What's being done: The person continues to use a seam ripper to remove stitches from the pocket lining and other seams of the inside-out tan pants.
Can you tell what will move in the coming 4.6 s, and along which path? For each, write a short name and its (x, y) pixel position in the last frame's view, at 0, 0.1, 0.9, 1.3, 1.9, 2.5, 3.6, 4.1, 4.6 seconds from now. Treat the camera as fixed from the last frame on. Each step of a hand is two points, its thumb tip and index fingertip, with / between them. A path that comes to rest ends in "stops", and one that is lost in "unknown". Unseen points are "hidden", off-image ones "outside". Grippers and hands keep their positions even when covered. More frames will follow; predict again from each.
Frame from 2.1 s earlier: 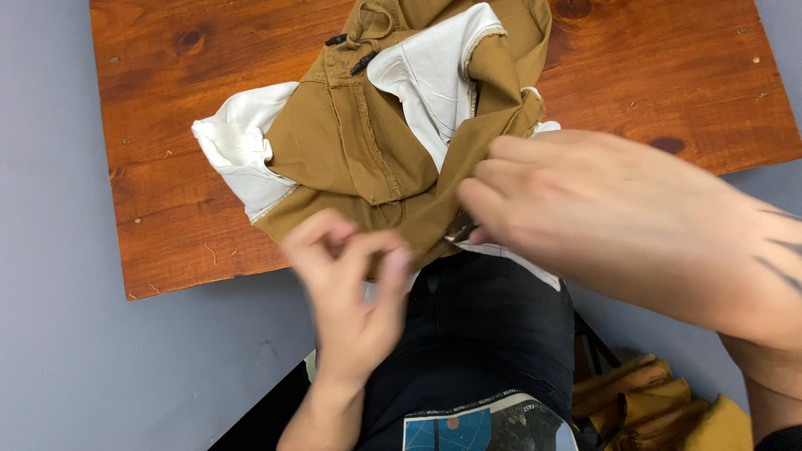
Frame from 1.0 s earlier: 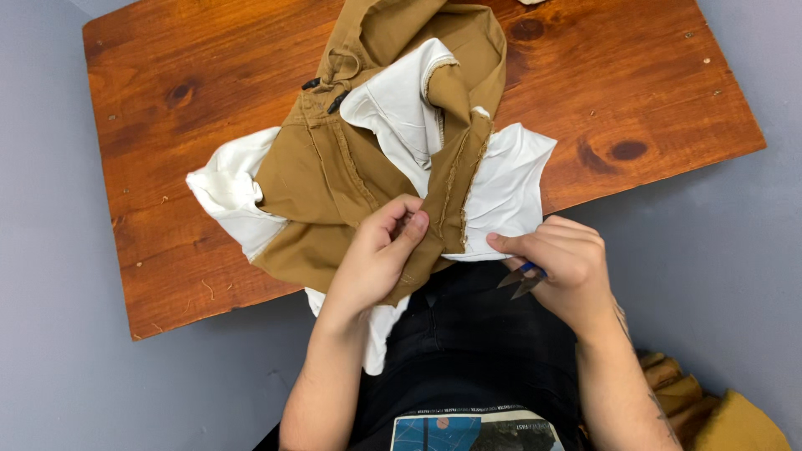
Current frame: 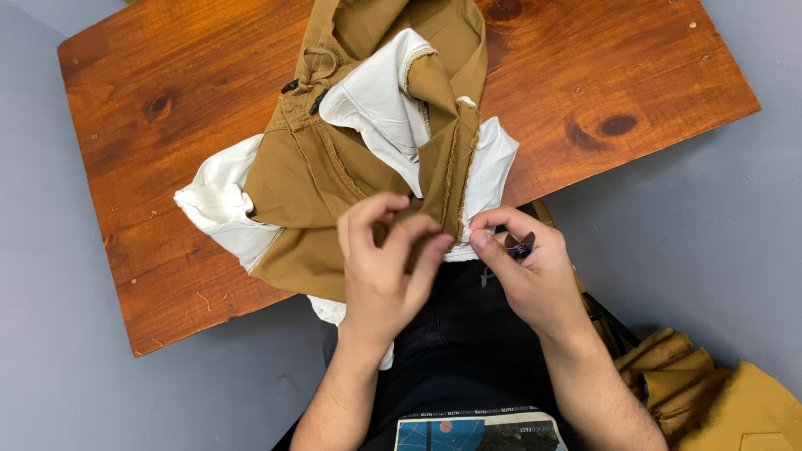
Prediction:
tan pants with white pockets: (370, 163) (371, 165) (373, 166) (369, 165) (369, 169) (364, 166) (532, 171) (619, 202) (350, 177)
blue-handled thread snips: (519, 247) (517, 251) (498, 230) (491, 233) (496, 241) (512, 198) (673, 240) (601, 232) (501, 221)
left hand: (449, 237)/(432, 225) (470, 254)/(446, 230) (404, 218)/(406, 209) (443, 233)/(424, 216) (412, 217)/(406, 196) (429, 173)/(439, 135) (634, 222)/(668, 154) (712, 271)/(728, 265) (382, 200)/(382, 204)
right hand: (473, 228)/(463, 229) (472, 230)/(462, 231) (453, 217)/(447, 214) (440, 218)/(433, 218) (450, 224)/(443, 226) (455, 182)/(456, 178) (639, 211)/(646, 207) (649, 216)/(655, 213) (466, 220)/(457, 219)

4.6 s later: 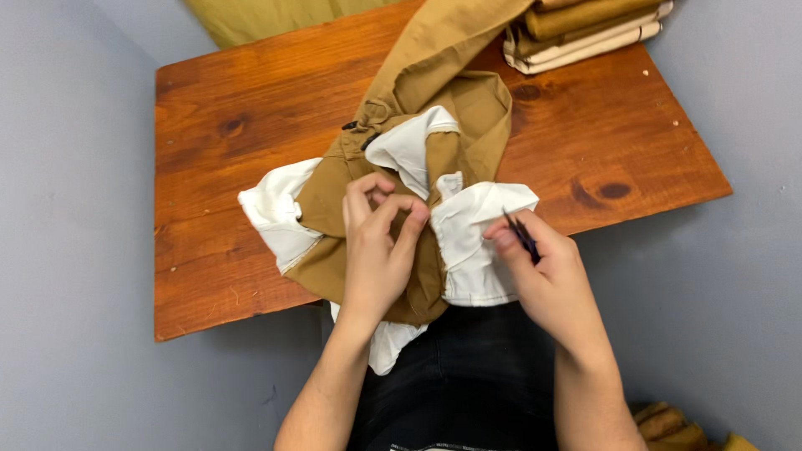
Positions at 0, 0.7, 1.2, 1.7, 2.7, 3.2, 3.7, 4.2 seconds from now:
tan pants with white pockets: (403, 188) (393, 183) (397, 182) (394, 182) (387, 186) stops
blue-handled thread snips: (524, 238) (438, 323) (420, 276) (407, 259) (401, 263) (399, 268) (396, 266) (395, 263)
left hand: (425, 211)/(423, 215) (402, 231)/(403, 230) (397, 228)/(401, 232) (393, 230)/(396, 234) (387, 241)/(393, 245) (383, 246)/(390, 251) (383, 251)/(387, 252) (382, 253)/(387, 255)
right hand: (495, 235)/(486, 234) (443, 320)/(414, 353) (431, 282)/(406, 308) (418, 262)/(401, 296) (411, 269)/(399, 301) stops

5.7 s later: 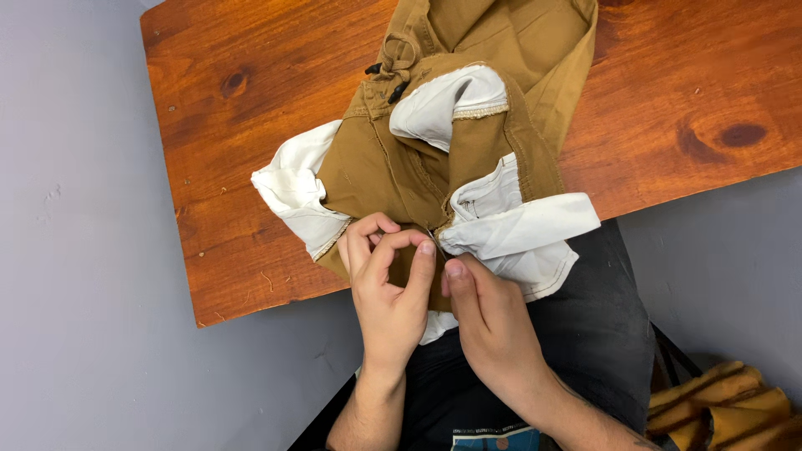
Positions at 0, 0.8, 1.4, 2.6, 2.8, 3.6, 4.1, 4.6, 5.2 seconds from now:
tan pants with white pockets: (434, 160) (434, 158) (442, 162) (440, 167) (436, 171) (434, 183) stops
blue-handled thread snips: (442, 252) (442, 257) (610, 276) (495, 328) (525, 320) (525, 306) (519, 290) (520, 266) (477, 247)
left hand: (425, 241)/(431, 244) (422, 241)/(427, 243) (229, 272)/(164, 271) (455, 244)/(459, 245) (441, 257)/(449, 252) (454, 259)/(462, 260) (456, 266)/(464, 266) (443, 272)/(448, 271) (431, 265)/(445, 280)
right hand: (457, 265)/(447, 300) (457, 272)/(450, 305) (572, 290)/(577, 308) (480, 327)/(476, 325) (505, 314)/(482, 304) (493, 260)/(489, 270) (483, 256)/(483, 262) (487, 270)/(485, 249) (473, 227)/(550, 252)

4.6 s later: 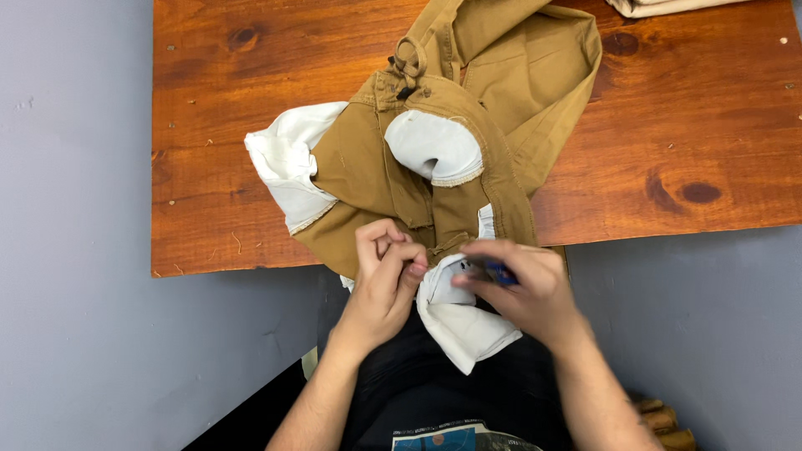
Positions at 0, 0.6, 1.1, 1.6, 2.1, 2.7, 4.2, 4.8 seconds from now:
tan pants with white pockets: (424, 175) (425, 176) (423, 173) (421, 171) (422, 173) (424, 174) (428, 175) (464, 175)
blue-handled thread snips: (491, 269) (455, 244) (449, 248) (443, 257) (447, 265) (470, 279) (573, 259) (692, 261)
left hand: (418, 263)/(422, 264) (407, 255)/(418, 272) (395, 255)/(420, 277) (402, 258)/(423, 282) (406, 259)/(424, 284) (402, 262)/(420, 281) (281, 285)/(272, 268) (569, 248)/(594, 224)
right hand: (460, 268)/(462, 248) (455, 224)/(521, 261) (453, 237)/(530, 276) (456, 255)/(507, 296) (459, 264)/(503, 313) (469, 276)/(506, 318) (553, 262)/(551, 267) (712, 261)/(636, 217)

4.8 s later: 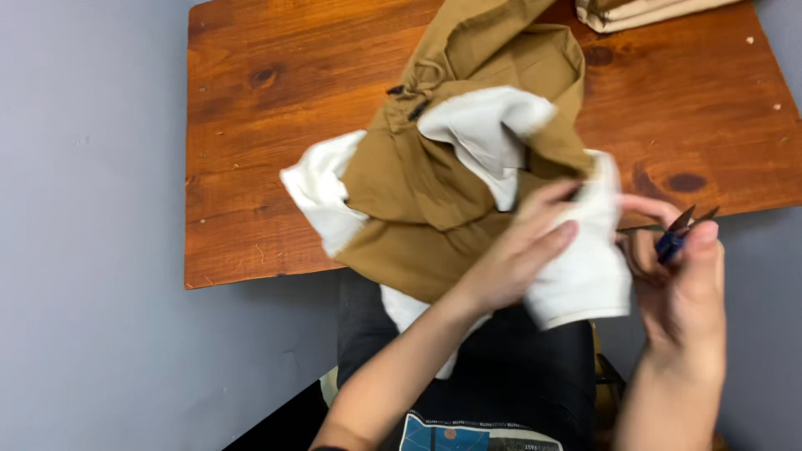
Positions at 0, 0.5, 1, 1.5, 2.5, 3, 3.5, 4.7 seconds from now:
tan pants with white pockets: (464, 175) (502, 191) (509, 180) (495, 172) (508, 169) (506, 175) (503, 178) (516, 174)
blue-handled thread snips: (677, 234) (710, 192) (742, 152) (617, 135) (659, 112) (671, 128) (661, 137) (763, 110)
left hand: (562, 230)/(585, 210) (496, 168)/(514, 120) (483, 23)/(500, 53) (500, 179)/(477, 114) (455, 88)/(474, 75) (484, 136)/(497, 136) (491, 100)/(501, 101) (555, 77)/(546, 95)
right hand: (690, 229)/(625, 202) (628, 250)/(640, 265) (698, 138)/(699, 136) (570, 134)/(579, 141) (626, 101)/(638, 138) (636, 113)/(653, 161) (633, 116)/(639, 160) (713, 84)/(690, 100)

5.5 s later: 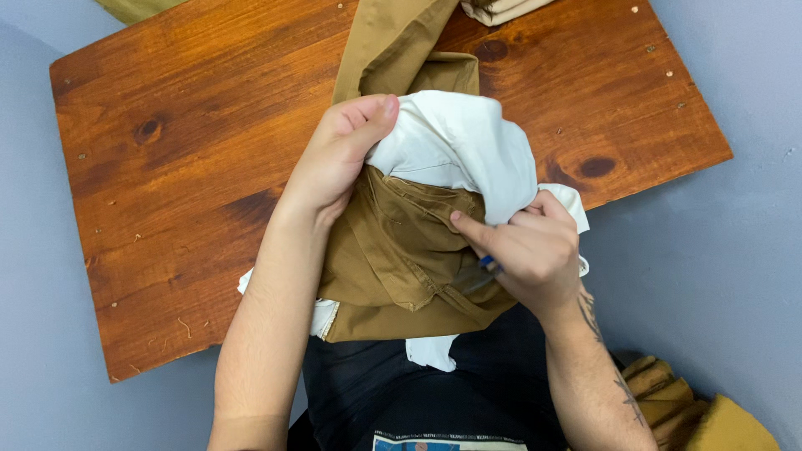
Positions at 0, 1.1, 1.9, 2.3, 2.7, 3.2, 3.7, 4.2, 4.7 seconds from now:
tan pants with white pockets: (420, 200) (404, 211) (400, 220) (383, 220) (383, 218) (377, 221) (375, 221) (374, 221) (379, 216)
blue-handled thread snips: (489, 264) (507, 243) (484, 308) (490, 266) (452, 262) (449, 269) (445, 265) (447, 266) (489, 234)
left hand: (400, 104)/(415, 126) (394, 224)/(415, 205) (428, 263)/(450, 278) (437, 272)/(447, 282) (445, 276)/(449, 272) (445, 278)/(449, 277) (442, 277)/(449, 278) (443, 278)/(446, 283) (298, 340)/(316, 344)
right hand: (462, 218)/(458, 217) (464, 218)/(469, 201) (450, 290)/(438, 290) (501, 270)/(528, 282) (471, 256)/(520, 266) (461, 259)/(504, 261) (458, 258)/(501, 254) (457, 261)/(505, 252) (507, 232)/(541, 245)

